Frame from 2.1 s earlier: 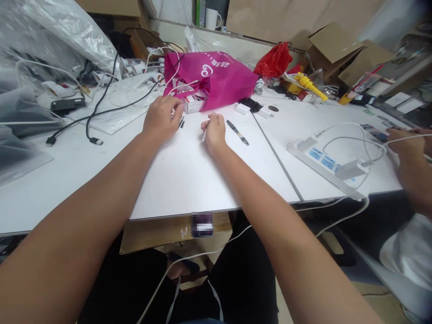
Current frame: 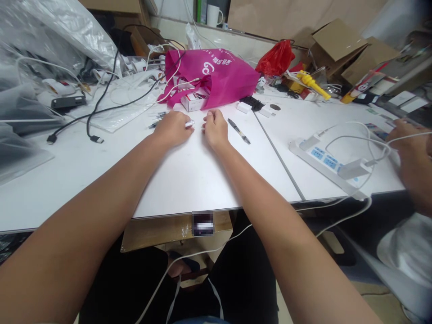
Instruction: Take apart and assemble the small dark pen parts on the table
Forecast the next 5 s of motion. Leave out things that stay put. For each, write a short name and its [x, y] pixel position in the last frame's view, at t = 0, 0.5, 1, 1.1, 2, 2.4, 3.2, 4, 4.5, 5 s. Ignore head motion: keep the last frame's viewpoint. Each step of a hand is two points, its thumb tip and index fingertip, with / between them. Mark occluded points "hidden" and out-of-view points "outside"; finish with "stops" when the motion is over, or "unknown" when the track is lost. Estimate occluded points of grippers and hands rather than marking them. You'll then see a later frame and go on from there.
black and clear pen: [239, 131] [239, 131] [229, 126] [228, 126] [220, 113] [214, 110] [202, 120] [192, 109] stops
white pen barrel: [188, 124] [177, 118] hidden hidden hidden hidden hidden hidden hidden hidden
left hand: [192, 130]/[187, 128] [183, 123]/[175, 121] [176, 101]/[172, 107] [175, 101]/[173, 107] [185, 103]/[183, 113] [202, 117]/[199, 125] [204, 106]/[203, 114] [199, 102]/[196, 111] stops

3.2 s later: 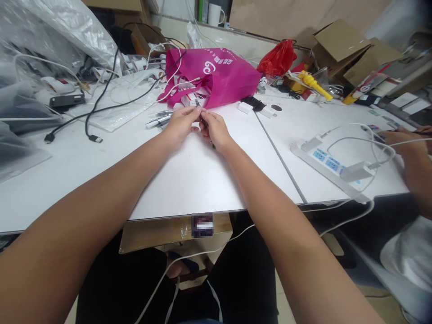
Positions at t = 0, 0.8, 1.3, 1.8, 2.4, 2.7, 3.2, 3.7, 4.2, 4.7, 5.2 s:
black and clear pen: [203, 121] [193, 108] [191, 107] [192, 105] [192, 104] [188, 104] [182, 101] [179, 107] [182, 106] [173, 100] [186, 122]
thin dark pen refill: hidden hidden hidden hidden hidden hidden [192, 111] [195, 110] [196, 112] [191, 109] [205, 111]
left hand: [205, 106]/[204, 114] [199, 102]/[197, 111] [198, 101]/[195, 110] [200, 99]/[195, 109] [199, 101]/[195, 106] [198, 103]/[191, 104] [184, 89]/[180, 97] [181, 96]/[178, 104] [194, 97]/[192, 104] [182, 78]/[185, 96] [195, 123]/[192, 124]
right hand: [196, 103]/[201, 120] [190, 112]/[194, 120] [191, 113]/[193, 120] [193, 111]/[193, 118] [193, 111]/[191, 119] [191, 112]/[192, 121] [192, 112]/[194, 123] [195, 110]/[195, 121] [192, 108]/[194, 122] [191, 107]/[191, 122] [203, 104]/[202, 120]

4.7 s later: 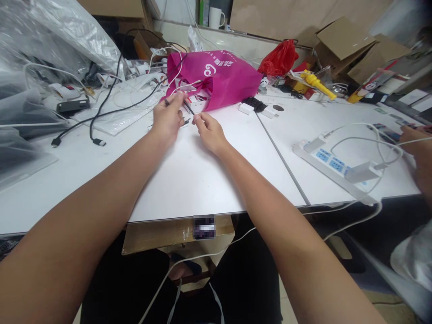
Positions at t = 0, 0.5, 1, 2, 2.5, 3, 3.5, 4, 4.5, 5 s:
black and clear pen: [173, 103] [186, 124] [178, 121] hidden hidden hidden hidden hidden hidden hidden
thin dark pen refill: [191, 112] [205, 113] [204, 113] [206, 114] [206, 114] [210, 113] [212, 119] [206, 120] [209, 124] [205, 128]
left hand: [182, 81]/[185, 99] [195, 125]/[192, 126] [185, 127]/[181, 126] [184, 123]/[177, 111] [183, 119]/[175, 114] [185, 113]/[173, 109] [206, 122]/[204, 111] [204, 110]/[197, 116] [193, 98]/[188, 121] [204, 132]/[207, 131]
right hand: [192, 109]/[192, 124] [204, 106]/[203, 122] [204, 106]/[203, 122] [205, 107]/[205, 122] [204, 108]/[205, 122] [210, 104]/[208, 116] [213, 119]/[215, 116] [208, 121]/[204, 115] [208, 120]/[205, 122] [209, 98]/[197, 120]

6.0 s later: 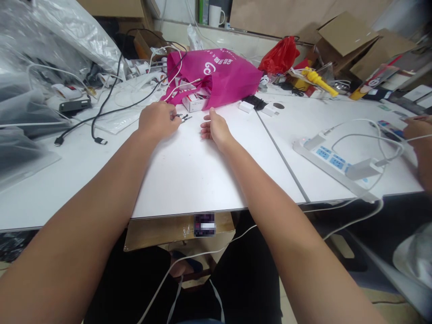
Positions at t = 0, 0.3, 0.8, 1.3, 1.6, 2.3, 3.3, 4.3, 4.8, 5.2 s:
left hand: [178, 118]/[176, 119] [176, 117]/[175, 119] [172, 116]/[173, 116] [167, 114]/[164, 113] [180, 112]/[175, 112] [180, 105]/[175, 110] [184, 121]/[179, 117] [182, 124]/[170, 113] [181, 127]/[166, 110] [172, 122]/[161, 115]
right hand: [209, 100]/[204, 117] [207, 100]/[203, 117] [206, 102]/[203, 117] [205, 104]/[203, 117] [204, 104]/[203, 117] [205, 104]/[203, 117] [202, 104]/[202, 117] [205, 105]/[202, 119] [206, 107]/[203, 120] [206, 110]/[203, 120]

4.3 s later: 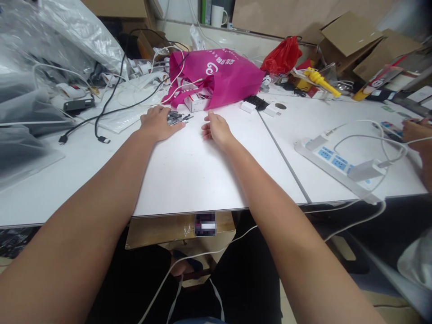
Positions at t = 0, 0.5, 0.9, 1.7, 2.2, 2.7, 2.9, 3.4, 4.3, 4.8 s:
dark gray pen barrel: hidden hidden hidden [161, 109] [153, 98] [158, 99] [160, 99] [163, 100] [175, 99] [193, 108]
small pen tip: hidden hidden hidden hidden hidden hidden hidden hidden [198, 98] [201, 107]
left hand: [184, 123]/[172, 112] [182, 126]/[168, 109] [173, 121]/[163, 114] [166, 113]/[166, 110] [162, 94]/[161, 98] [167, 92]/[164, 102] [167, 96]/[165, 103] [171, 99]/[166, 106] [180, 106]/[178, 107] [197, 123]/[199, 114]
right hand: [207, 105]/[204, 118] [208, 107]/[205, 119] [208, 110]/[204, 119] [206, 111]/[205, 120] [195, 115]/[190, 112] [186, 117]/[185, 123] [184, 116]/[183, 121] [186, 118]/[181, 119] [196, 104]/[198, 103] [192, 108]/[198, 109]

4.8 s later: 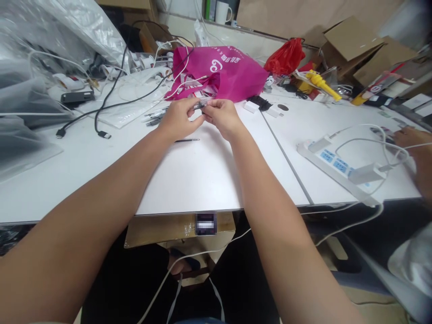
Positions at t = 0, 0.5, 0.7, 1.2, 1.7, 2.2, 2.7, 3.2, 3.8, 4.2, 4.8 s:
dark gray pen barrel: [198, 105] [199, 107] [199, 105] [195, 95] [184, 96] [185, 101] [188, 102] [194, 105] stops
small pen tip: [207, 104] [206, 101] [206, 100] [206, 97] [193, 112] [200, 105] [204, 103] [204, 102] [203, 94] stops
left hand: [201, 121]/[204, 112] [201, 116]/[195, 109] [203, 114]/[194, 111] [194, 88]/[199, 101] [188, 77]/[196, 97] [199, 97]/[195, 101] [205, 102]/[201, 100] [204, 108]/[202, 107] [205, 99]/[201, 109] [205, 99]/[201, 110] [204, 104]/[203, 112]
right hand: [197, 105]/[203, 107] [196, 105]/[201, 109] [198, 102]/[203, 107] [200, 94]/[206, 100] [188, 106]/[196, 110] [196, 100]/[201, 103] [198, 96]/[203, 101] [198, 95]/[205, 98] [198, 87]/[200, 88] [199, 89]/[202, 93] [202, 84]/[204, 99]

